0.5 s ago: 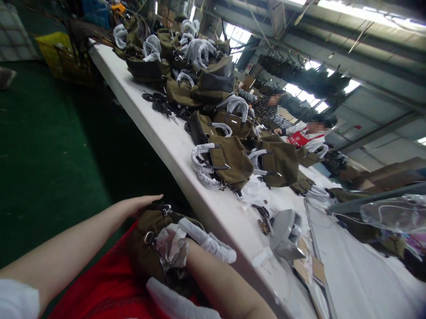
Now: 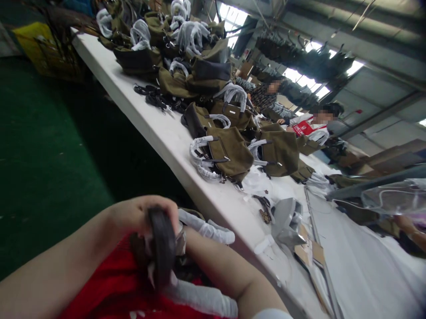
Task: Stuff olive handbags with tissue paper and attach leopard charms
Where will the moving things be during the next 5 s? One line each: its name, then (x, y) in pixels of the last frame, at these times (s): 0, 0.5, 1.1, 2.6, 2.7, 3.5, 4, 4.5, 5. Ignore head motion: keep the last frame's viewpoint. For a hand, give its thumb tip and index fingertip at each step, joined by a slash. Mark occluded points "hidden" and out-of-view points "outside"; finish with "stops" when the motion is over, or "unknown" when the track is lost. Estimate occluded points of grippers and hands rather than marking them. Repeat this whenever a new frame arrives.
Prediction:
olive handbag with wrapped handles: hidden hidden (192, 250) (186, 242) (188, 240) (185, 242) (188, 236) (193, 231) (169, 230)
crumpled tissue paper wad: hidden hidden (177, 216) (179, 244) (178, 242) (172, 226) (198, 246) (190, 222) hidden
coiled black shoulder strap: (162, 246) (190, 202) (203, 219) hidden hidden hidden hidden hidden hidden
left hand: (161, 224)/(169, 225) (192, 192)/(193, 194) (188, 236)/(193, 226) (176, 251)/(171, 248) (176, 248)/(172, 245) (169, 234)/(166, 220) (171, 233)/(171, 238) (175, 236)/(187, 231) (186, 274)/(180, 273)

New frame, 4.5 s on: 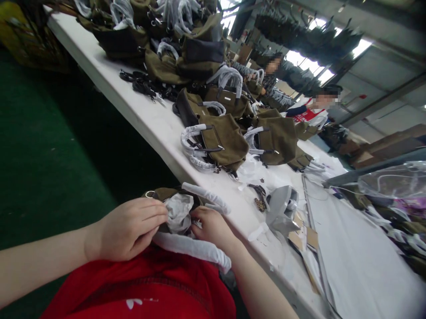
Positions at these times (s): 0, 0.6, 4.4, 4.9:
olive handbag with wrapped handles: (181, 222) (157, 222) hidden hidden
large white tissue paper sheet: (363, 257) (363, 257) outside outside
left hand: (160, 227)/(173, 221) (170, 264)/(164, 264) unknown
right hand: (191, 226)/(185, 220) (178, 248)/(180, 239) outside outside

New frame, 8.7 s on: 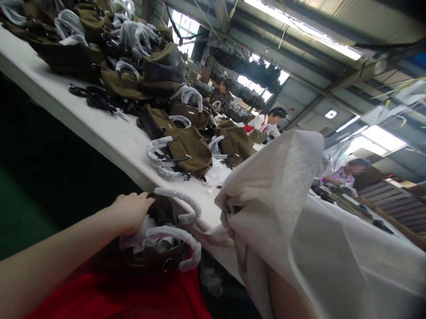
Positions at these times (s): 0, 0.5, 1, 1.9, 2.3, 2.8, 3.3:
olive handbag with wrapped handles: (154, 241) (146, 259) (142, 252) (139, 262) (136, 262) (137, 253) (129, 246)
large white tissue paper sheet: hidden hidden (151, 184) (169, 205) (159, 219) (178, 219) (193, 219)
left hand: (135, 223)/(155, 203) (132, 242)/(147, 215) (138, 202)/(134, 202) unknown

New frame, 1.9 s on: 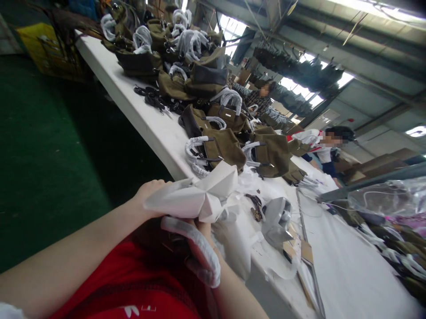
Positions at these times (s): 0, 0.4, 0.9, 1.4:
olive handbag with wrapped handles: (170, 246) (169, 246) (172, 238) (166, 230)
large white tissue paper sheet: (203, 202) (196, 213) (211, 218) (224, 222)
right hand: (188, 213)/(190, 203) (168, 226)/(164, 218) unknown

